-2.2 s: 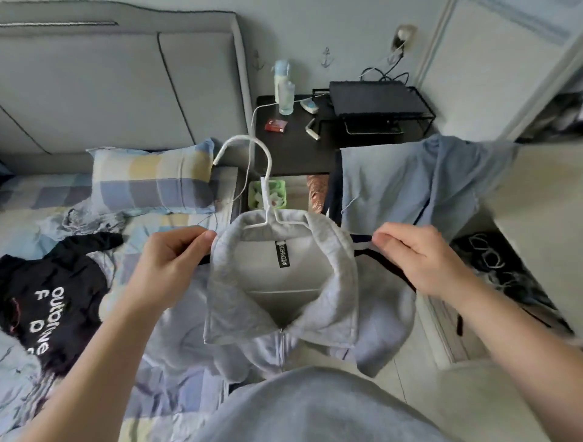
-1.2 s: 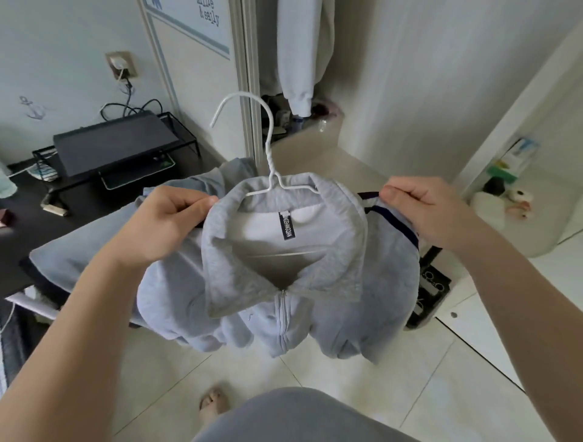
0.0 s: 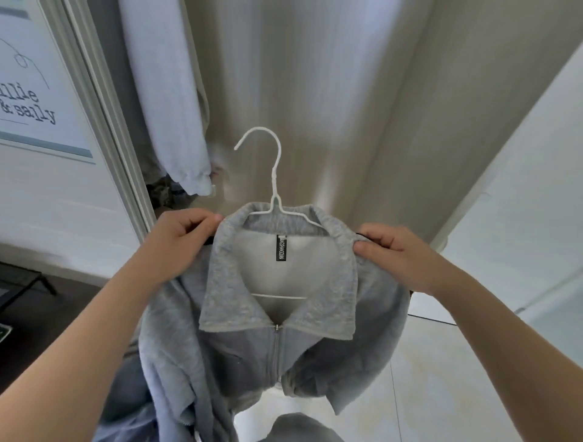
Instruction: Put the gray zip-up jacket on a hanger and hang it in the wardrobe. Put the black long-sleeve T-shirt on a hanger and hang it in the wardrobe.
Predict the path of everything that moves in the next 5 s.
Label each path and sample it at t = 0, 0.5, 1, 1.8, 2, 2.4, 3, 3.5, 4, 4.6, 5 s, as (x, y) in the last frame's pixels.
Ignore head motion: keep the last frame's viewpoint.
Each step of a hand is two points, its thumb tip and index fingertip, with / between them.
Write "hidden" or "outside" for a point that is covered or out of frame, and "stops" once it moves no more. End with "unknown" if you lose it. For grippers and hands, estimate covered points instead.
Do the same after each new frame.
gray zip-up jacket: (273, 335) (337, 213) (329, 31) outside outside outside outside outside outside hidden hidden
white wire hanger: (276, 206) (367, 4) outside outside outside outside outside outside outside hidden hidden
left hand: (219, 216)/(229, 233) (250, 75)/(253, 78) outside outside outside outside outside outside outside unknown
right hand: (350, 245)/(358, 263) (467, 65)/(453, 103) outside outside outside outside outside outside outside unknown

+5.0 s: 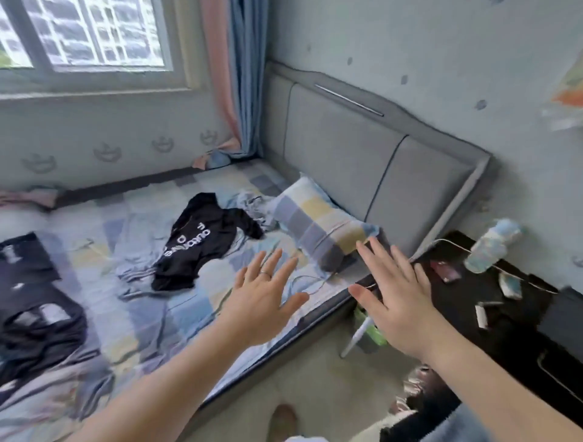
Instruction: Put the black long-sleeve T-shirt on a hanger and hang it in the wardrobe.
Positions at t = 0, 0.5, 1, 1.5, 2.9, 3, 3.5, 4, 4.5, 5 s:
black long-sleeve T-shirt: (200, 239) (200, 239) (200, 239) (200, 239) (213, 240) (213, 240) (209, 248) (214, 264) (218, 271) (217, 275)
left hand: (305, 291)/(295, 254) (229, 265)/(217, 255) (217, 242)/(207, 238) (160, 234)/(154, 233) (178, 231)/(171, 228) (178, 230)/(172, 227) (186, 240)/(186, 235) (199, 279)/(200, 280) (208, 274)/(206, 274) (200, 295)/(199, 293)
right hand: (357, 283)/(359, 239) (269, 243)/(269, 230) (249, 231)/(252, 220) (182, 222)/(187, 211) (185, 221)/(186, 221) (185, 220)/(185, 220) (196, 226)/(193, 228) (224, 270)/(223, 272) (217, 268)/(218, 259) (227, 264)/(230, 262)

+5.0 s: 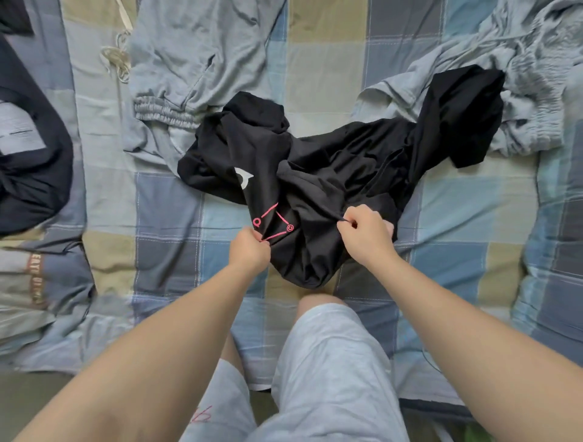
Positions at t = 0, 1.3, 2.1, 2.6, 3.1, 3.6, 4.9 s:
black long-sleeve T-shirt: (323, 187) outside outside hidden hidden hidden hidden
right hand: (347, 223)/(354, 232) outside unknown

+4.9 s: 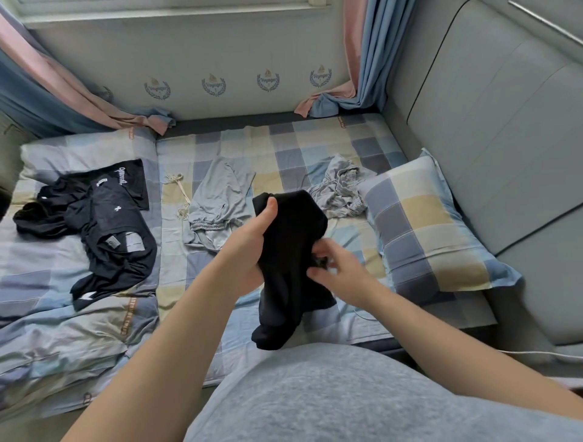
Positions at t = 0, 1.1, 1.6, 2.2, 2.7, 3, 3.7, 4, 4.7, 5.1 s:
black long-sleeve T-shirt: (290, 260) (354, 255) (316, 248) (292, 286) (329, 252) (356, 256) (302, 275) (300, 260) (355, 259) (328, 241)
left hand: (278, 200)/(298, 218) (352, 265)/(337, 248) (266, 211)/(275, 223) (301, 188)/(311, 197) (265, 189)/(267, 184) (333, 249)/(325, 243) (286, 211)/(296, 215) (278, 198)/(291, 200) (362, 250)/(348, 233) (283, 194)/(295, 202)
right hand: (309, 271)/(308, 254) (370, 155)/(356, 179) (401, 170)/(393, 187) (305, 269)/(308, 268) (369, 203)/(361, 217) (377, 184)/(364, 197) (326, 242)/(329, 224) (311, 262)/(313, 259) (366, 181)/(350, 168) (367, 172)/(370, 172)

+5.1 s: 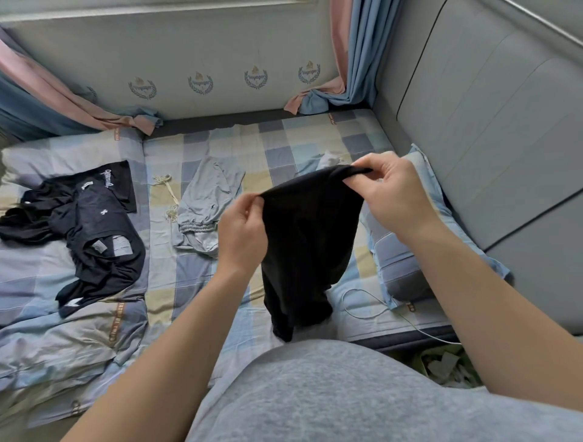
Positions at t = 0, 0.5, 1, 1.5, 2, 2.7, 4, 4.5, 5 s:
black long-sleeve T-shirt: (305, 246) (315, 277) (312, 285) (299, 284) (289, 286) (257, 370) hidden hidden hidden
left hand: (258, 198)/(271, 206) (318, 238)/(311, 222) (288, 259)/(276, 255) (236, 270)/(256, 262) (240, 251)/(236, 259) (255, 310)/(249, 323) unknown
right hand: (343, 174)/(344, 174) (300, 189)/(321, 214) (349, 238)/(350, 230) (364, 245)/(356, 243) (383, 262)/(366, 256) (326, 436)/outside unknown

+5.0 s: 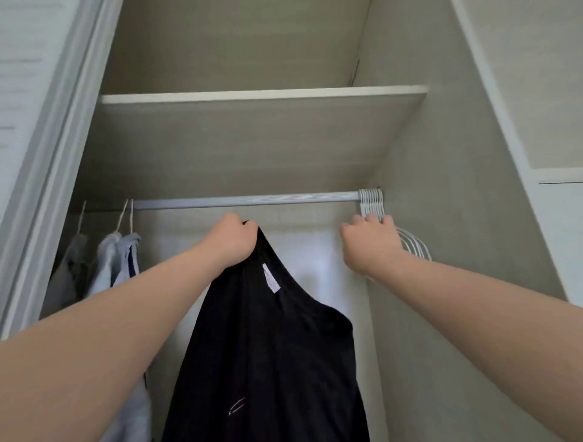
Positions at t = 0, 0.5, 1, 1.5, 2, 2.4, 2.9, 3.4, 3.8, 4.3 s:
black long-sleeve T-shirt: (264, 351) (273, 354) (248, 371) (209, 404) outside hidden hidden hidden hidden hidden
white wire hanger: hidden hidden (351, 233) (351, 320) (509, 340) hidden hidden hidden hidden hidden
left hand: (245, 226)/(242, 236) (252, 230)/(247, 242) (236, 229)/(233, 243) (201, 239)/(209, 252) (205, 48)/(210, 85) unknown
right hand: (354, 243)/(348, 235) (394, 231)/(387, 224) (384, 230)/(380, 225) (356, 269)/(365, 273) (511, 213)/(520, 206) unknown

